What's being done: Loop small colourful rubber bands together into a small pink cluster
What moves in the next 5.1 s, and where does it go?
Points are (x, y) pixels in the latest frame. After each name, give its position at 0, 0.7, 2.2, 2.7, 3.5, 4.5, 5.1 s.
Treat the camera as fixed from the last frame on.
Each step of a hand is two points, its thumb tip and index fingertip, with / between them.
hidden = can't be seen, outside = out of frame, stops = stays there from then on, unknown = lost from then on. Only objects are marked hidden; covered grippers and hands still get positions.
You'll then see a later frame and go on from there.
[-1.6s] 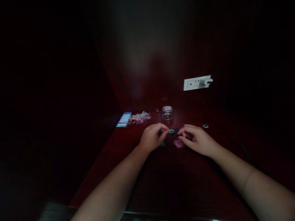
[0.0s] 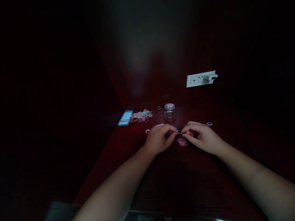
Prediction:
small purple rubber band: (180, 133) (180, 134) (180, 137) (180, 137) (205, 134) hidden hidden
left hand: (176, 133)/(176, 133) (176, 134)/(176, 134) (176, 140)/(178, 139) (175, 139)/(178, 139) (172, 136)/(174, 137) (138, 122)/(141, 119) (144, 127)/(147, 123)
right hand: (183, 135)/(182, 135) (184, 135)/(185, 138) (184, 138)/(186, 141) (184, 139)/(185, 142) (208, 134)/(208, 135) (207, 122)/(206, 124) (205, 121)/(203, 123)

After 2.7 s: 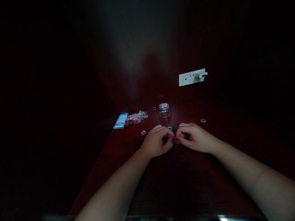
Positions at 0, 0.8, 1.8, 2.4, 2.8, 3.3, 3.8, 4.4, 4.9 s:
small purple rubber band: (175, 137) (199, 131) hidden hidden hidden hidden hidden hidden hidden
small pink rubber band: hidden hidden hidden hidden (148, 121) (166, 129) (174, 132) stops
left hand: (171, 139)/(173, 138) (167, 137)/(169, 137) (133, 125)/(136, 121) (140, 129)/(143, 124) (145, 124)/(147, 122) (163, 129)/(164, 130) (169, 132)/(170, 132) stops
right hand: (179, 138)/(180, 141) (203, 131)/(202, 132) (201, 120)/(199, 121) (198, 119)/(197, 121) (194, 121)/(193, 122) (178, 131)/(177, 132) (176, 133)/(176, 136) stops

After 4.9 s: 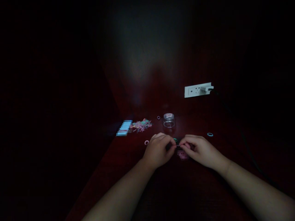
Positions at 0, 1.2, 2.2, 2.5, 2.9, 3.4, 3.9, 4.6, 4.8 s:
small pink rubber band: (178, 145) (179, 144) (179, 145) (179, 146) (180, 149) stops
left hand: (174, 146)/(174, 146) (175, 146)/(176, 146) (175, 147)/(174, 147) (175, 147)/(175, 147) (176, 149)/(176, 150) (177, 152)/(178, 153) stops
right hand: (181, 146)/(182, 149) (182, 145)/(183, 148) (182, 146)/(183, 149) (182, 146)/(182, 149) (184, 149)/(184, 152) (186, 151)/(186, 155) (186, 152)/(187, 157) (186, 151)/(189, 155) (186, 150)/(188, 154)

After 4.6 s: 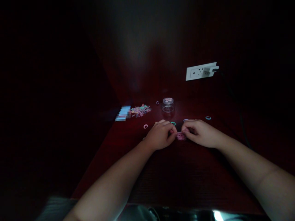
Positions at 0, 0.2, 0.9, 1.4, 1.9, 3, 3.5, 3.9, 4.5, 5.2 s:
left hand: (176, 134)/(175, 135) (177, 133)/(176, 135) (176, 133)/(175, 134) (175, 132)/(174, 134) (177, 132)/(179, 127) (175, 131)/(176, 131) (176, 131)/(177, 132) (171, 127)/(174, 127) (173, 132)/(179, 129) (172, 134)/(178, 132)
right hand: (185, 133)/(186, 136) (185, 132)/(186, 136) (185, 132)/(186, 136) (185, 131)/(187, 135) (181, 130)/(183, 135) (183, 131)/(184, 135) (181, 130)/(181, 133) (183, 128)/(182, 132) (183, 129)/(183, 132) (183, 131)/(183, 135)

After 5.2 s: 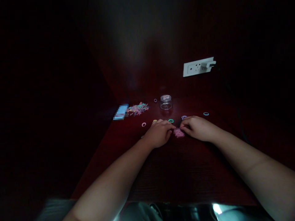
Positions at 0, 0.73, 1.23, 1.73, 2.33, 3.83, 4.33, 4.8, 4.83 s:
small pink rubber band: hidden hidden hidden hidden hidden (139, 115) (149, 111) (175, 125) (175, 125)
left hand: (171, 132)/(177, 129) (169, 130)/(176, 128) (167, 128)/(175, 128) (133, 120)/(134, 114) (139, 119)/(140, 115) (139, 116)/(139, 112) (146, 112)/(146, 112) (172, 126)/(172, 127) (172, 126)/(171, 127)
right hand: (182, 127)/(182, 131) (178, 137)/(175, 129) (179, 138)/(177, 132) (179, 129)/(177, 124) (180, 125)/(177, 125) (179, 126)/(177, 126) (179, 126)/(177, 126) (177, 126)/(174, 125) (177, 126)/(174, 125)

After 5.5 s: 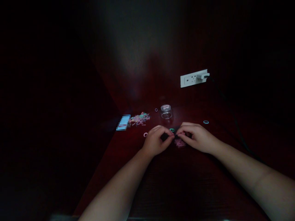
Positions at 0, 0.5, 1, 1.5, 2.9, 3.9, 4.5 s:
left hand: (173, 136)/(172, 137) (173, 137)/(172, 137) (171, 137)/(172, 137) (175, 139)/(174, 135) (174, 138)/(175, 139) stops

